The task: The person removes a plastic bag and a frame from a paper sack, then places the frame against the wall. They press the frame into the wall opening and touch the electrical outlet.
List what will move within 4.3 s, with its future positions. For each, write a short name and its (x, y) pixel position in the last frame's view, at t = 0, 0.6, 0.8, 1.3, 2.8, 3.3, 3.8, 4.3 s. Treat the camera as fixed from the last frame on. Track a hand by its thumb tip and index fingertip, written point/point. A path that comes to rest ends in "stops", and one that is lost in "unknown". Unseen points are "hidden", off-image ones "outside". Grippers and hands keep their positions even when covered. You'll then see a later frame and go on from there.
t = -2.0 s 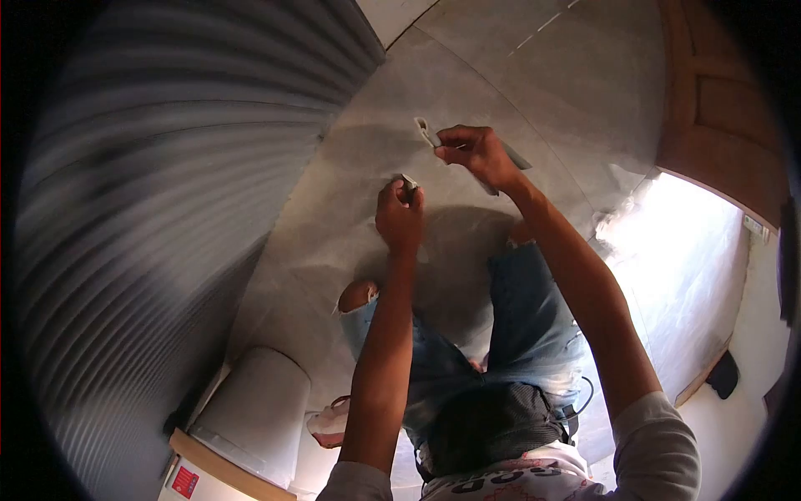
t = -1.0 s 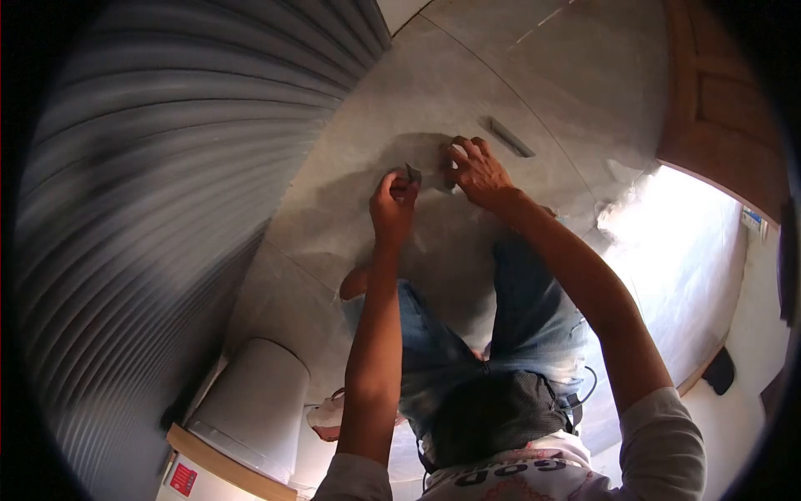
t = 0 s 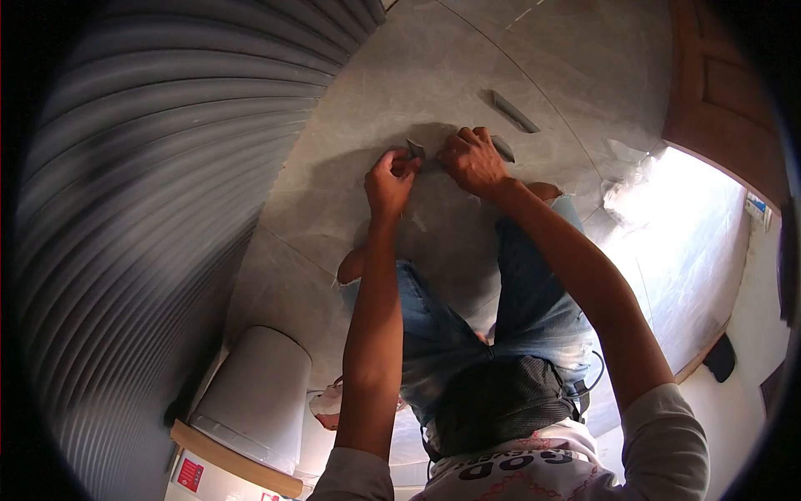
long gray mitered trim piece: (432, 164) (433, 165) (442, 163) (450, 162) stops
long gray mitered trim piece: (513, 113) (513, 113) (513, 113) (457, 115) (440, 133) stops
left hand: (419, 160)/(404, 152) (421, 160)/(405, 156) (416, 158)/(399, 152) (401, 153)/(385, 145) (415, 154)/(399, 146) (392, 173)/(380, 163) (362, 205)/(355, 198) (367, 202)/(359, 194)
right hand: (451, 161)/(444, 157) (450, 165)/(444, 155) (455, 158)/(447, 140) (468, 113)/(457, 101) (487, 114)/(483, 92) (497, 145)/(498, 122) (510, 142)/(497, 132) (490, 145)/(495, 134)

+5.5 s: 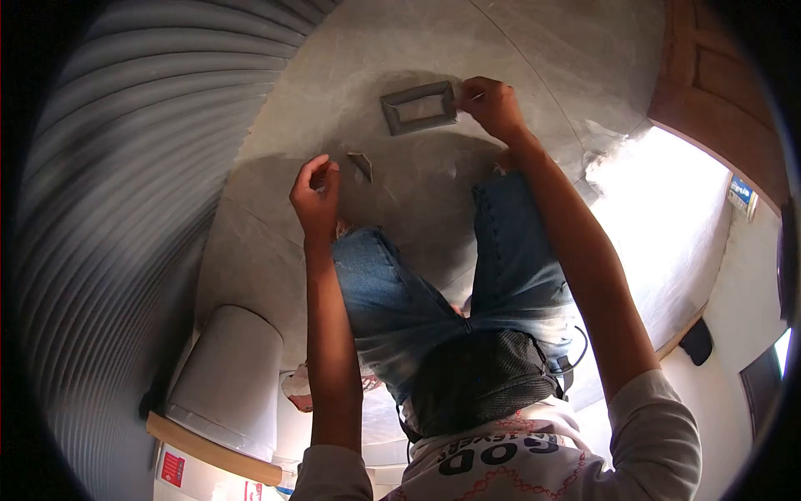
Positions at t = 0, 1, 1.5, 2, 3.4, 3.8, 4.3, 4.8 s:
small gray angled trim offcut: (362, 165) (362, 165) (346, 169) (380, 168) (377, 186) (380, 194) stops
left hand: (334, 166)/(327, 157) (367, 318)/(329, 311) (351, 314)/(319, 310) stops
right hand: (459, 101)/(464, 90) (495, 245)/(498, 216) (357, 212)/(343, 193) (373, 212)/(370, 202) (388, 201)/(375, 183) (390, 200)/(389, 190) (390, 201)/(390, 189) (385, 209)/(385, 182)

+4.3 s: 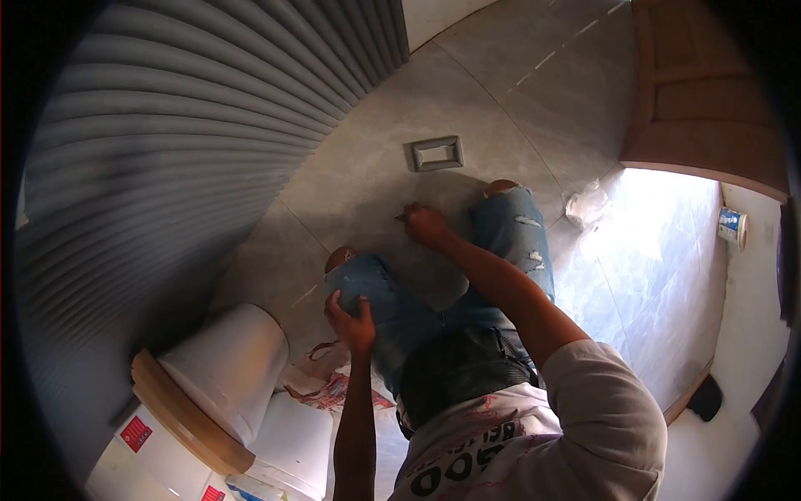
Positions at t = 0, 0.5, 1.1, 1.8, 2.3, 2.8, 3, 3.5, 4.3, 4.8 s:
left hand: (361, 300)/(337, 292) (361, 300)/(337, 293) (361, 299)/(338, 291) (362, 299)/(338, 290) (361, 298)/(338, 291) (364, 298)/(339, 290) (367, 297)/(340, 286) (411, 185)/(388, 148) (413, 178)/(400, 137) (414, 175)/(402, 138)
right hand: (409, 223)/(410, 214) (405, 227)/(407, 207) (457, 150)/(468, 141) (462, 176)/(457, 132) (464, 171)/(457, 132) (462, 169)/(457, 132) (463, 169)/(458, 131) (464, 166)/(460, 128) (460, 162)/(451, 129) (460, 163)/(450, 129)

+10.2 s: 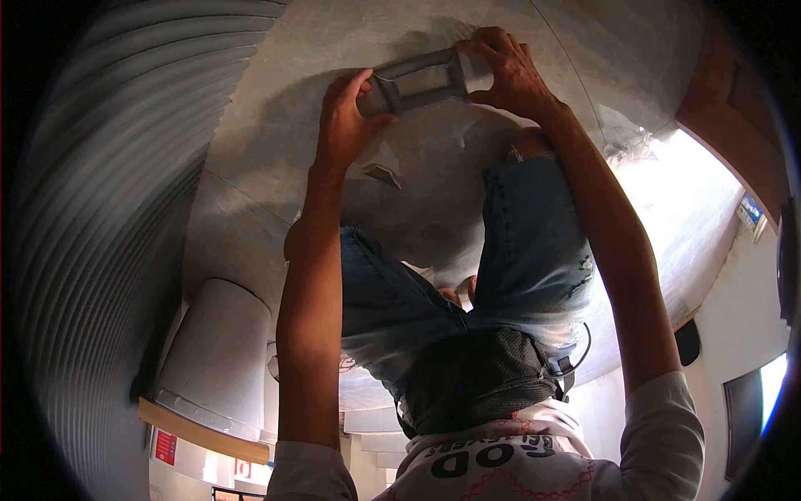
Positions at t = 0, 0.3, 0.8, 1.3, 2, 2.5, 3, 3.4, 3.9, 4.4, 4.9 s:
left hand: (396, 118)/(372, 69) (396, 117)/(372, 70) (396, 118)/(372, 70) (396, 120)/(371, 68) (394, 119)/(374, 69) (395, 118)/(370, 71) (398, 119)/(371, 73) (384, 151)/(346, 100) (357, 275)/(321, 259) (372, 110)/(363, 80) (382, 108)/(373, 76)

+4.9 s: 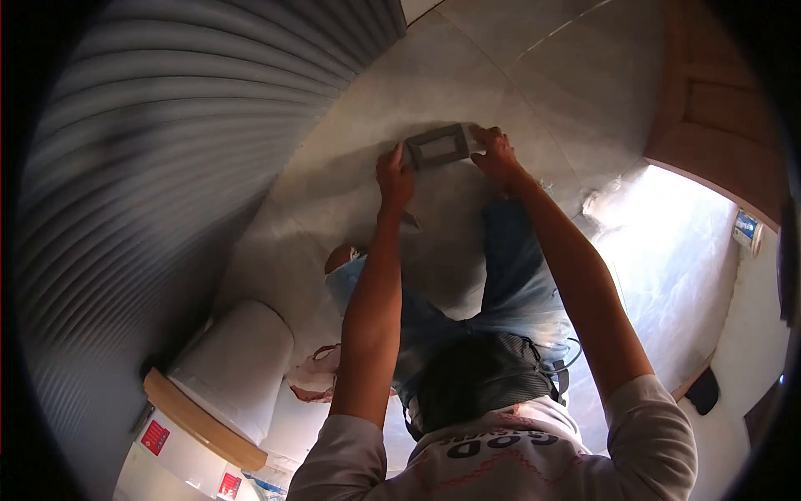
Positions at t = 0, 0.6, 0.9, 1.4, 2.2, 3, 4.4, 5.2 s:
long gray mitered trim piece: (434, 134) (434, 134) (431, 135) (417, 140) (420, 141) (420, 140) (434, 133) (434, 133)
left hand: (406, 166)/(400, 142) (408, 166)/(404, 140) (410, 165)/(402, 141) (413, 161)/(401, 143) (416, 162)/(403, 142) (416, 161)/(402, 142) (415, 179)/(405, 165) (382, 297)/(343, 280)
right hand: (474, 156)/(471, 127) (471, 159)/(467, 128) (453, 140)/(448, 116) (434, 138)/(420, 128) (434, 138)/(421, 131) (433, 138)/(421, 131) (482, 150)/(477, 132) (513, 257)/(531, 218)

